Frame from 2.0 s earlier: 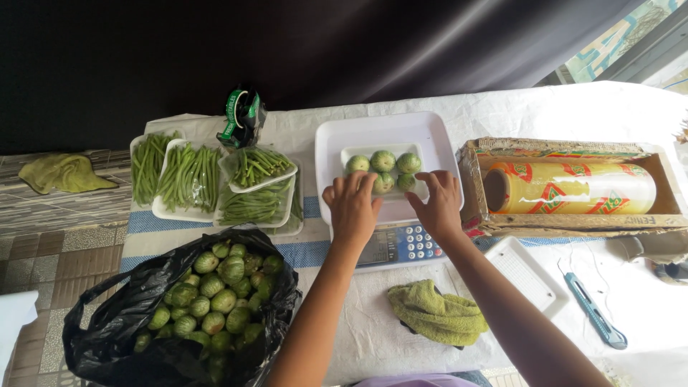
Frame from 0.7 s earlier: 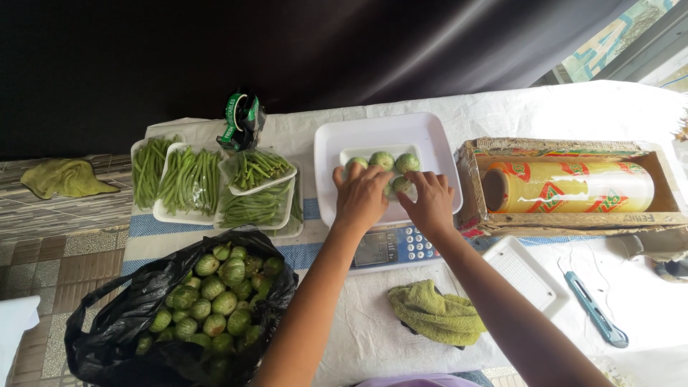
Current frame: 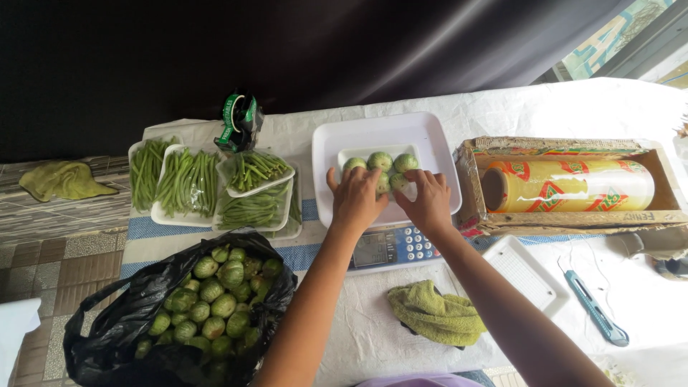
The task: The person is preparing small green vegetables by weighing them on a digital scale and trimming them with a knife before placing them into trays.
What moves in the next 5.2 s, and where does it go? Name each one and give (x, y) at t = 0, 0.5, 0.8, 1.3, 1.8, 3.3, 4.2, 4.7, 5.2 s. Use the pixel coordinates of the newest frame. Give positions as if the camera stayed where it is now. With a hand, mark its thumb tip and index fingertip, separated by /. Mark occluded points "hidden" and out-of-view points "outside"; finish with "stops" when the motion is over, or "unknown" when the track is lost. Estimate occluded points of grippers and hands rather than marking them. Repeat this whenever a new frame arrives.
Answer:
small round green eggplant: hidden hidden (350, 188) (361, 187) stops
left hand: (387, 195)/(378, 175) (383, 190)/(376, 175) (352, 185)/(351, 169) (368, 197)/(359, 180) (384, 204)/(386, 175) (386, 199)/(373, 174) (365, 194)/(356, 178) (350, 172)/(345, 156) (337, 172)/(330, 163)
right hand: (393, 195)/(408, 179) (399, 198)/(408, 177) (419, 183)/(426, 165) (408, 174)/(411, 155) (408, 174)/(410, 158) (403, 198)/(413, 178) (398, 200)/(411, 185) (414, 176)/(417, 164) (420, 173)/(423, 164)

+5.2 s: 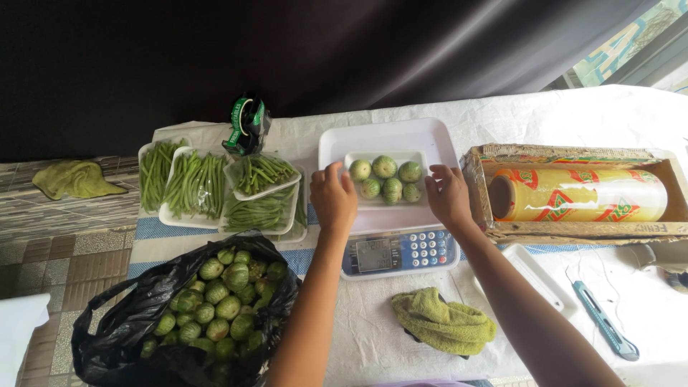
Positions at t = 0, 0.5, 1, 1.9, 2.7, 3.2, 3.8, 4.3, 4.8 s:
white foam tray with six green eggplants: (387, 180) (385, 178) (384, 193) (346, 328) stops
empty white foam tray: (536, 282) (536, 282) (536, 282) (536, 282) (536, 282) (514, 284) (680, 304) (594, 299) (507, 307)
green cleaning cloth: (444, 321) (444, 321) (444, 321) (444, 321) (444, 321) (478, 314) (555, 298) (548, 293) (542, 289)
small round green eggplant: (370, 188) (369, 186) (369, 203) (332, 343) stops
left hand: (345, 176)/(338, 166) (343, 191)/(342, 185) (340, 214)/(339, 201) (312, 360)/(310, 342) (396, 349)/(392, 325) (478, 337)/(473, 299) (551, 307)/(552, 292) (625, 273)/(601, 233) (462, 278)/(463, 265)
right hand: (428, 178)/(432, 169) (431, 183)/(430, 175) (433, 203)/(431, 194) (393, 323)/(389, 324) (481, 308)/(475, 305) (546, 299)/(559, 282) outside (624, 336)/(617, 333) (532, 326)/(528, 302)

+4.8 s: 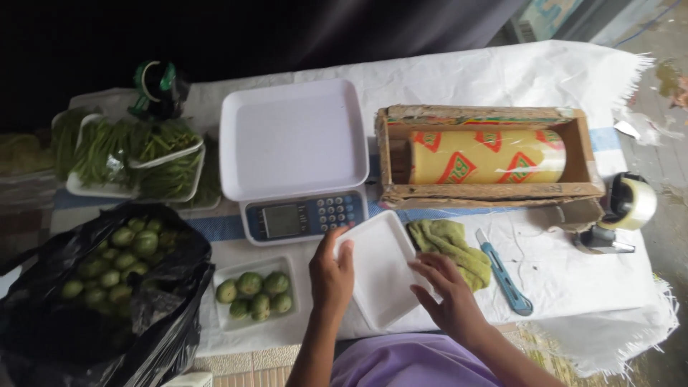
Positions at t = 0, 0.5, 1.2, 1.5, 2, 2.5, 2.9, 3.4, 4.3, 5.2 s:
empty white foam tray: (384, 269) (357, 262) (382, 279) (388, 280) (400, 270) (328, 177) (313, 138) (297, 142) stops
empty white foam tray: hidden hidden (375, 285) (355, 281) stops
left hand: (346, 242)/(349, 229) (316, 248)/(314, 232) (343, 294)/(330, 288) (344, 299)/(335, 300) (374, 314)/(372, 292) (357, 313)/(357, 305) (293, 320)/(293, 313) (92, 320)/(115, 308) outside/(80, 383) outside
right hand: (413, 287)/(411, 265) (419, 296)/(412, 290) (420, 289)/(423, 266) (425, 284)/(433, 269) (447, 277)/(437, 264) (359, 151)/(376, 159) (329, 109)/(338, 105) (175, 198)/(151, 189) (109, 325)/(99, 305) (2, 380)/(32, 315)

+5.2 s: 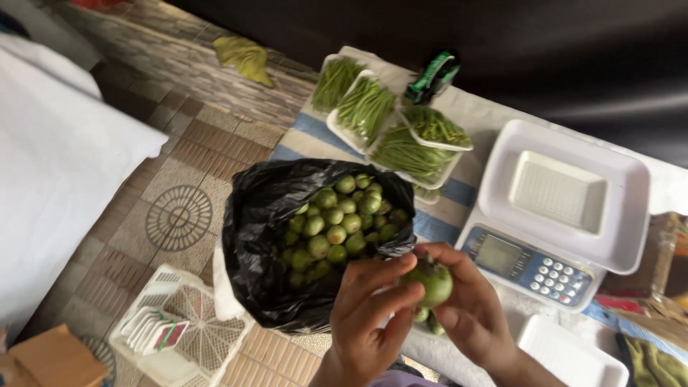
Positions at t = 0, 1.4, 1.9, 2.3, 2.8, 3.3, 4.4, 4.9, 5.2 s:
round green eggplant with stem: (428, 283) outside outside outside outside outside outside outside outside
left hand: (409, 291)/(417, 288) outside outside outside outside outside outside outside outside
right hand: (447, 313)/(422, 251) outside outside outside outside outside outside outside outside

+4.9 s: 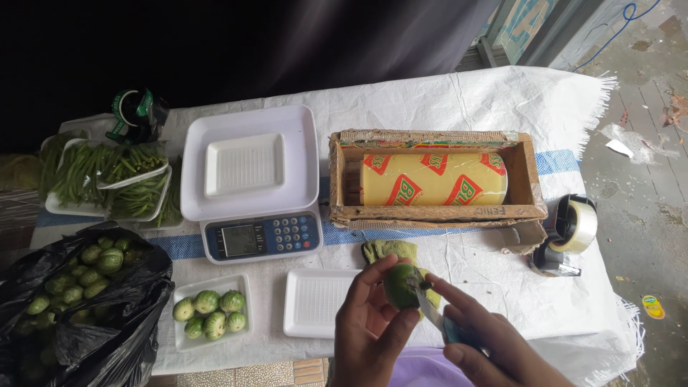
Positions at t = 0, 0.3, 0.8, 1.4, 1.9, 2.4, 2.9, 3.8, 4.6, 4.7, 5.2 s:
round green eggplant with stem: (404, 285) (403, 287) (397, 295) (403, 302) (407, 304) (407, 310) (405, 313) (406, 318) (401, 320) (402, 319) (398, 307)
left hand: (417, 312)/(393, 259) (418, 315)/(392, 264) (421, 323)/(382, 270) (431, 323)/(398, 291) (434, 323)/(402, 298) (424, 343)/(404, 279) (392, 325)/(416, 280) (412, 335)/(418, 290) (398, 329)/(414, 302) (402, 332)/(416, 303) (409, 323)/(412, 287)
right hand: (448, 349)/(439, 278) (445, 342)/(423, 279) (449, 351)/(425, 289) (449, 354)/(424, 293) (446, 347)/(429, 293) (451, 357)/(424, 293) (445, 357)/(424, 300) (443, 360)/(427, 300) (442, 363)/(429, 306) (439, 360)/(427, 307) (437, 360)/(426, 304)

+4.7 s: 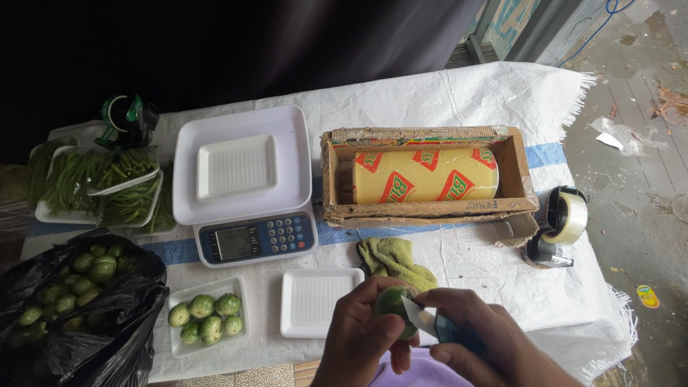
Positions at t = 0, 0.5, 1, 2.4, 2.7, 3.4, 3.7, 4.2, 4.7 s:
green cleaning cloth: (394, 261) (394, 261) (394, 261) (394, 261) (394, 261) (356, 267) (385, 284) (381, 309) (298, 296)
blue utility knife: (443, 327) (437, 324) (436, 327) (463, 272) (465, 279) (472, 308) stops
round green eggplant with stem: (396, 311) (391, 298) (400, 309) (394, 293) (357, 268) (381, 283) (407, 280) (369, 260) (322, 283)
left hand: (395, 322)/(409, 295) (402, 314)/(404, 279) (406, 309)/(420, 306) (397, 322)/(394, 270) (353, 283)/(352, 246) (388, 285)/(378, 267) (416, 298)/(401, 264) (382, 273)/(360, 251) (340, 302)/(316, 267)
right hand: (433, 349)/(420, 299) (432, 350)/(420, 295) (427, 351)/(419, 302) (458, 284)/(467, 261) (425, 271)/(432, 244) (400, 283)/(401, 281) (416, 257)/(418, 258) (407, 287)/(411, 287) (401, 270)/(406, 270)

